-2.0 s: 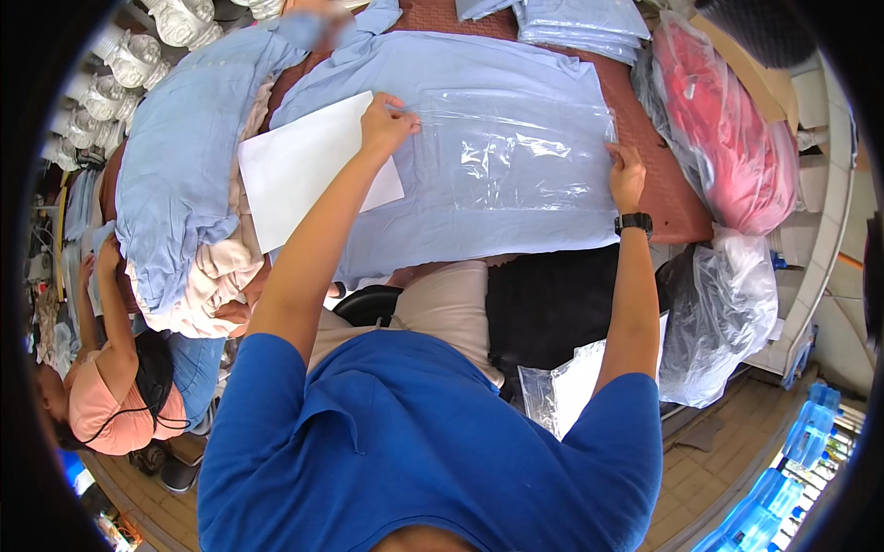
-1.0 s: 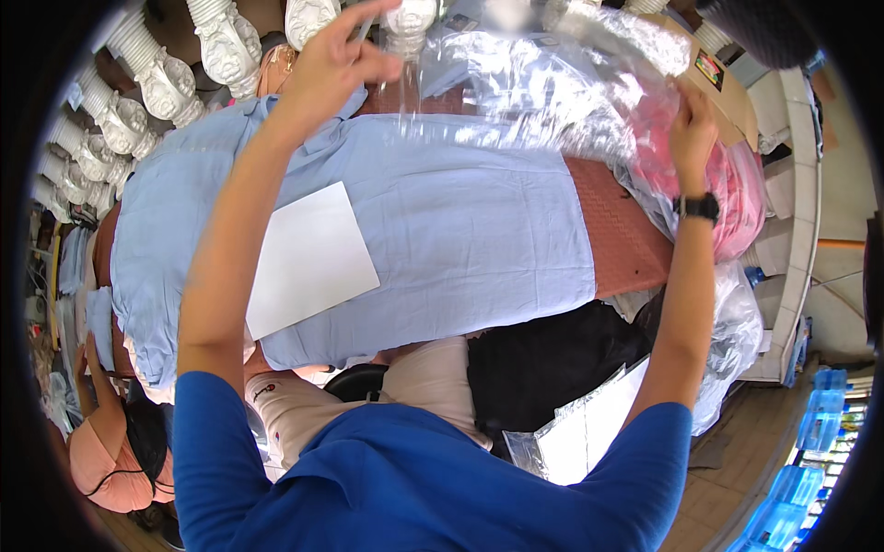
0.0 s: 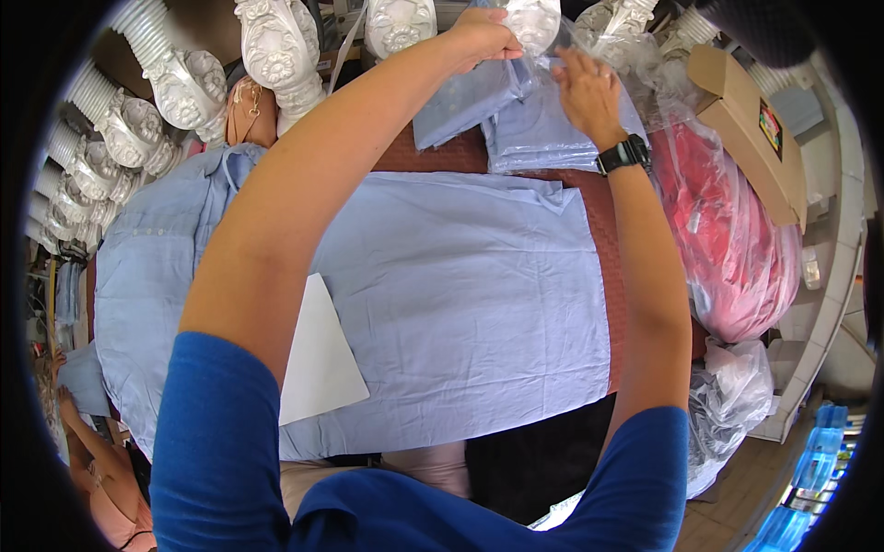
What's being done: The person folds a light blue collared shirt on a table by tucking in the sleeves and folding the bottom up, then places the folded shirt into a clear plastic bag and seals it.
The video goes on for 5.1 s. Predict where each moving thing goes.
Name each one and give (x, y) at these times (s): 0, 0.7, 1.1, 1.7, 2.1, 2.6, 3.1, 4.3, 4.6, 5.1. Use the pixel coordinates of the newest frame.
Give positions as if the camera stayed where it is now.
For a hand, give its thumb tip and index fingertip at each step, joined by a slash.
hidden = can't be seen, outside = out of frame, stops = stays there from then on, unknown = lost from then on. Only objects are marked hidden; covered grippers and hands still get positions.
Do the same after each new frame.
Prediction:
white and tan cardboard sheet: (315, 352) (315, 352) (295, 339) (272, 326) (302, 343) (300, 337) (298, 336) (295, 350) (232, 324) (232, 324)
left hand: (512, 37)/(509, 18) (226, 307)/(219, 282) (233, 353)/(221, 342) (213, 332)/(216, 322) (259, 349)/(250, 332) (257, 341)/(251, 320) (261, 351)/(251, 320) (299, 357)/(294, 330) stops
right hand: (556, 68)/(563, 43) (513, 198)/(525, 163) (331, 296)/(348, 253) (393, 342)/(378, 350) (382, 389)/(371, 376) (377, 386)/(367, 368) (371, 387)/(363, 364) (366, 389)/(360, 370) (349, 477)/(352, 462) (347, 444)/(354, 417)

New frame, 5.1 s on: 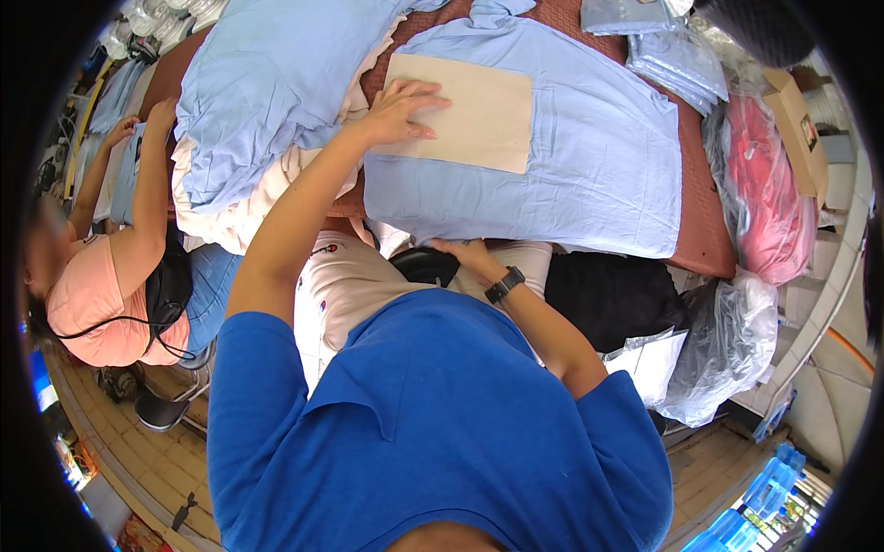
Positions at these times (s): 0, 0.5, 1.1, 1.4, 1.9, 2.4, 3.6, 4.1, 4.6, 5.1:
light blue collared shirt: (539, 138) (537, 145) (544, 112) (541, 119) (549, 121) (553, 121) (539, 118) (524, 114) (534, 112) (533, 112)
left hand: (430, 138)/(446, 106) (430, 130)/(432, 115) (430, 102)/(426, 97) (424, 106)/(420, 94) (417, 102)/(412, 90) (417, 101)/(410, 94) (419, 86)/(426, 87) (420, 111)/(414, 99) (406, 111)/(410, 103) (400, 109)/(403, 107)
right hand: (433, 244)/(442, 224) (476, 205)/(461, 193) (517, 183)/(534, 168) (624, 251)/(634, 237) (703, 162)/(694, 164) (675, 202)/(673, 207) (433, 99)/(433, 74) (566, 18)/outside (624, 162)/(608, 150) (590, 127)/(587, 105)

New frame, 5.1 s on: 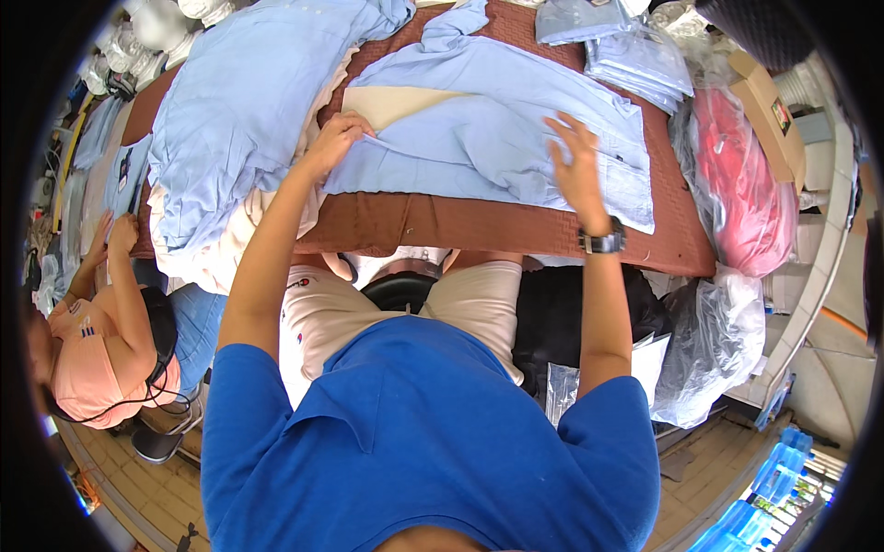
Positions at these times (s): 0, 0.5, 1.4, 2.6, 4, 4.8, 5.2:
light blue collared shirt: (493, 132) (497, 123) (493, 124) (503, 154) (500, 156) stops
left hand: (365, 139)/(368, 136) (391, 136)/(394, 110) (397, 128)/(397, 107) (364, 133)/(377, 111) (358, 133)/(374, 110) unknown
right hand: (552, 143)/(547, 121) (451, 159)/(450, 136) (470, 44)/(467, 34) (654, 127)/(650, 121) (633, 157)/(638, 164) (638, 160)/(643, 165) (636, 165)/(642, 165)

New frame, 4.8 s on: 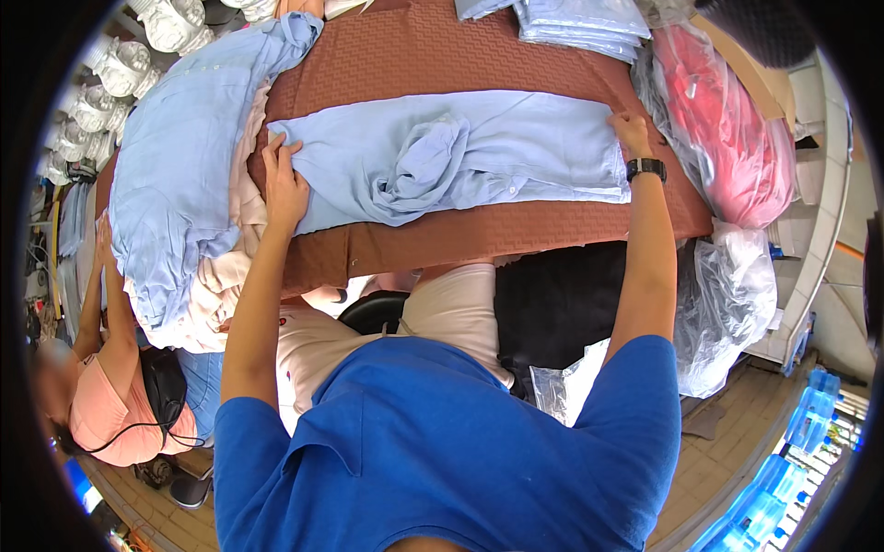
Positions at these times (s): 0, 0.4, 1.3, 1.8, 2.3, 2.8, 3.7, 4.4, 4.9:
right hand: (604, 120)/(611, 124) (602, 125)/(609, 124) (600, 155)/(604, 141) (474, 137)/(454, 112) (475, 135)/(471, 118) (521, 107)/(538, 111) (497, 47)/(504, 38) (508, 136)/(511, 123) (421, 154)/(431, 115)

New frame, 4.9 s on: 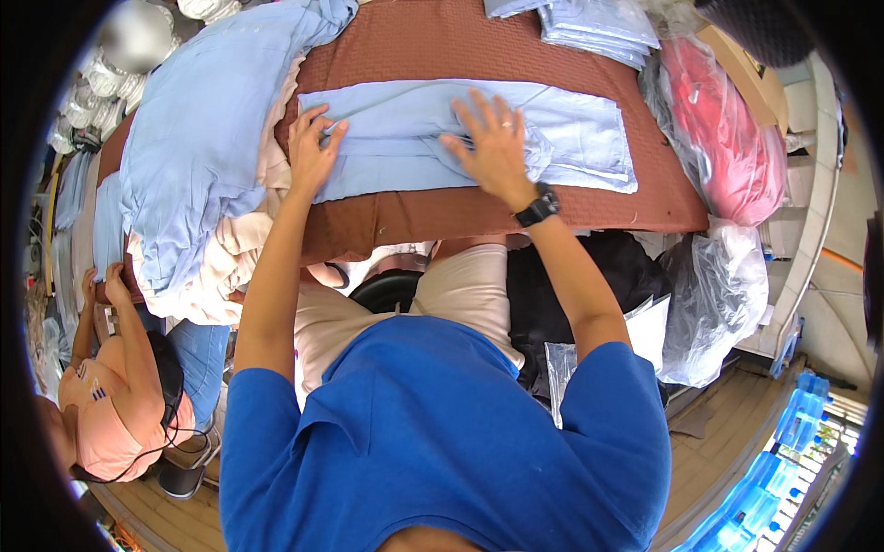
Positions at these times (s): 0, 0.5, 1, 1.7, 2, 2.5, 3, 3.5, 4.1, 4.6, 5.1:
light blue collared shirt: (456, 135) (456, 135) (456, 135) (456, 135) (469, 135) (468, 135) (466, 134) (471, 130) (475, 132) (464, 128) (472, 130)
left hand: (346, 125)/(333, 127) (340, 121)/(330, 124) (334, 127)/(339, 106) unknown
right hand: (452, 134)/(464, 98) (465, 140)/(482, 107) (409, 134)/(425, 94) (555, 134)/(569, 142) (527, 141)/(546, 138) (531, 175)/(530, 160) (548, 172)/(550, 159) (557, 170)/(562, 143) (559, 167)/(569, 138) (599, 155)/(634, 165) (605, 147)/(616, 149)

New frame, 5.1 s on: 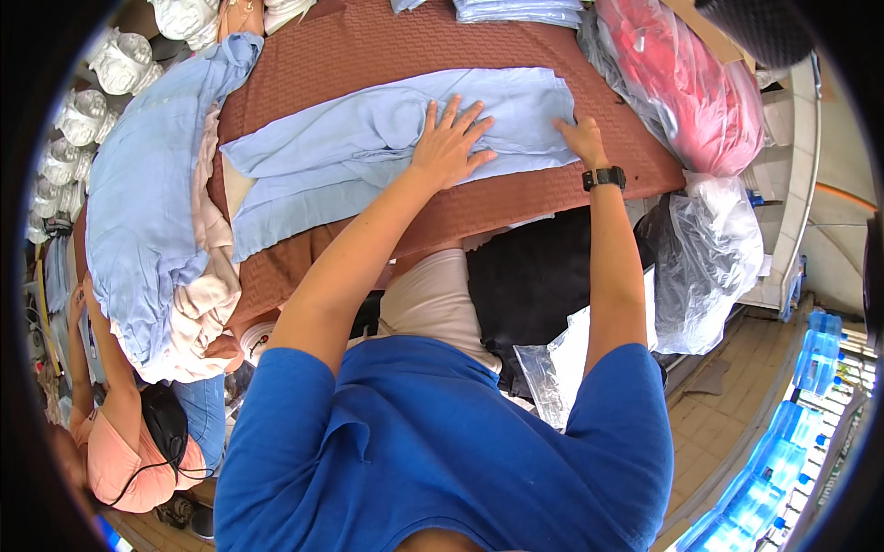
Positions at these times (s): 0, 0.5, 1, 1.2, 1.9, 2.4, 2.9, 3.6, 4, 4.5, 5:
light blue collared shirt: (403, 135) (384, 142) (382, 147) (380, 146) (347, 158) (298, 175) (290, 174) (281, 179) stops
left hand: (494, 152)/(493, 115) (471, 104)/(458, 83) (482, 119)/(474, 85) (489, 135)/(472, 98) (431, 97)/(427, 86) (233, 142)/(269, 142) (248, 164)/(244, 156) (262, 184)/(234, 163) (358, 220)/(362, 173) stops
right hand: (552, 120)/(566, 119) (504, 116)/(503, 103) (514, 119)/(528, 110) (497, 120)/(515, 118) (451, 74)/(463, 69) (247, 175)/(257, 161) (346, 137)/(352, 112) (372, 137)/(370, 126) (370, 137)/(370, 132) (369, 141)/(370, 139) (370, 143)/(371, 140)

